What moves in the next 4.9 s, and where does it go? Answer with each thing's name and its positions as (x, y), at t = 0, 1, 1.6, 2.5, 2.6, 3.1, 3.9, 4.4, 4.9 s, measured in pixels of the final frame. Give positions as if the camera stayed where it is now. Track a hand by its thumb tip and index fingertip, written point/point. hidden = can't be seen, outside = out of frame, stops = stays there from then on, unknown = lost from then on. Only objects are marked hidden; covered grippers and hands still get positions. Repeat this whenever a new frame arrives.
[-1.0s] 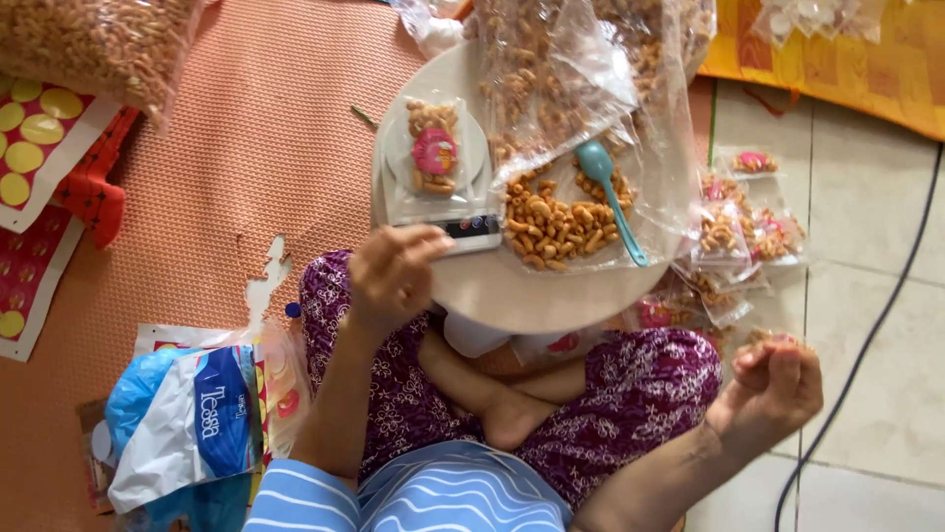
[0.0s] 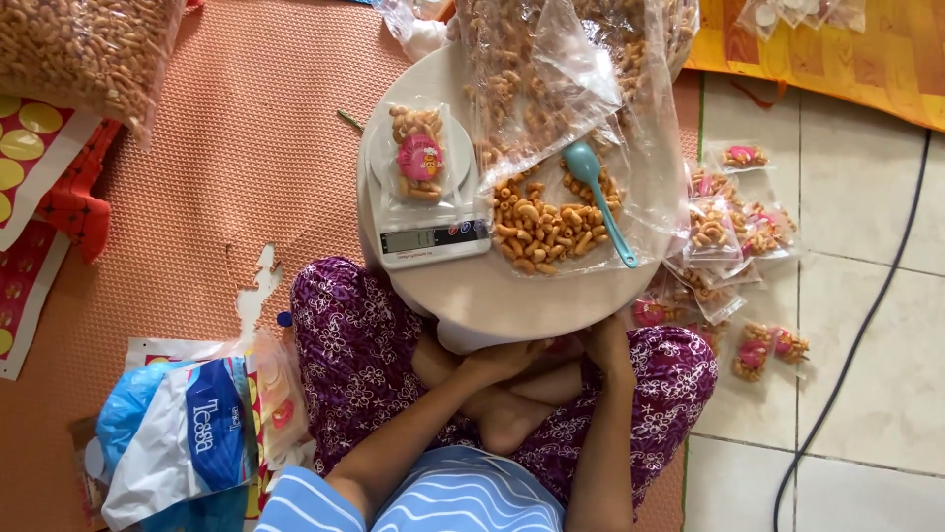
empty clear pouch with pink label: hidden (599, 310) (561, 297) (605, 258) (595, 260) (541, 279) (564, 265) (553, 279) (530, 272)
left hand: (556, 315)/(549, 326) (572, 355)/(574, 346) (570, 399)/(561, 354) (592, 339)/(569, 308) (584, 348)/(550, 261) (586, 335)/(559, 261) (606, 340)/(579, 252) (585, 340)/(614, 264) (537, 316)/(559, 246)
right hand: (565, 323)/(583, 318) (681, 327)/(721, 316) (559, 391)/(582, 338) (617, 307)/(646, 299) (613, 310)/(635, 313) (608, 316)/(612, 341) (556, 307)/(569, 303) (556, 317)/(563, 316) (574, 307)/(577, 311)

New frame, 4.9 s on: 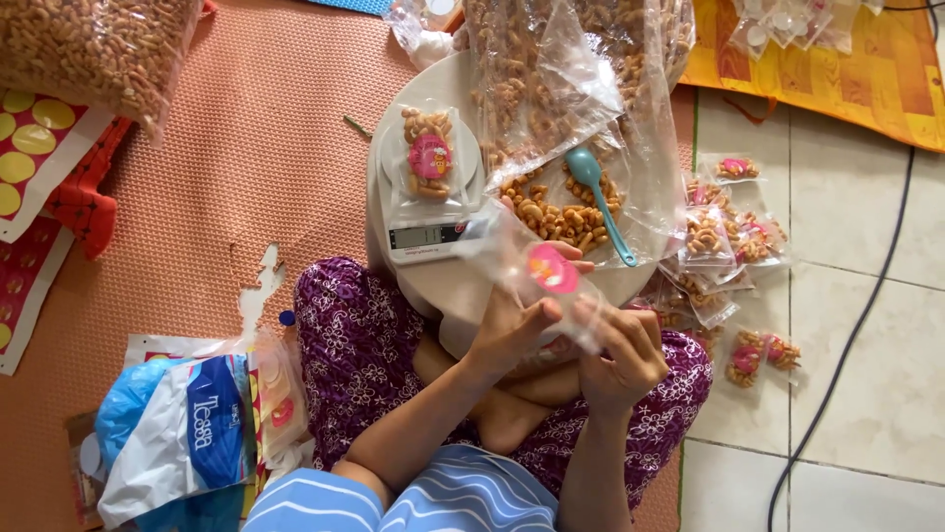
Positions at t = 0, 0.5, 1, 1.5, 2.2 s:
filled snack packet with pink label: (430, 154) (430, 154) (430, 154) (624, 205) (717, 229)
empty clear pouch with pink label: (537, 272) (478, 302) (412, 341) (425, 315) (472, 267)
left hand: (548, 308)/(567, 245) (535, 348)/(543, 275) (440, 351)/(417, 280) (454, 333)/(430, 252) (483, 265)/(513, 220)
right hand: (578, 309)/(581, 312) (597, 304)/(572, 305) (433, 234)/(426, 177) (706, 222)/(716, 213) (693, 257)/(698, 238)

